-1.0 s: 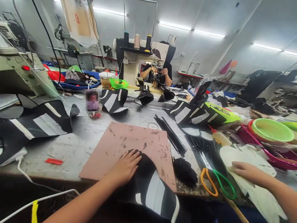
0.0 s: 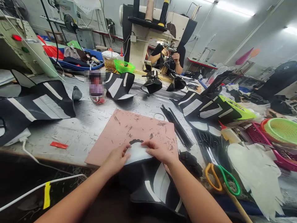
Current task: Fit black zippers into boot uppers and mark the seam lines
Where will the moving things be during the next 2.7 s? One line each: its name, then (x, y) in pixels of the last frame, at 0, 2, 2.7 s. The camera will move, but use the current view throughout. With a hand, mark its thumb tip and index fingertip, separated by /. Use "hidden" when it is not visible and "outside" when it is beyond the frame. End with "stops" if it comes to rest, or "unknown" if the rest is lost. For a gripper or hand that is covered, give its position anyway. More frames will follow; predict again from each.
black boot upper with white strips: (153, 181) (158, 142) (137, 135)
white toe reinforcement piece: (138, 152) (176, 124) (159, 154)
left hand: (130, 152)/(130, 148) (160, 200)/(166, 176) (119, 140)/(122, 142)
right hand: (147, 152)/(142, 146) (184, 116)/(181, 114) (175, 164)/(168, 154)

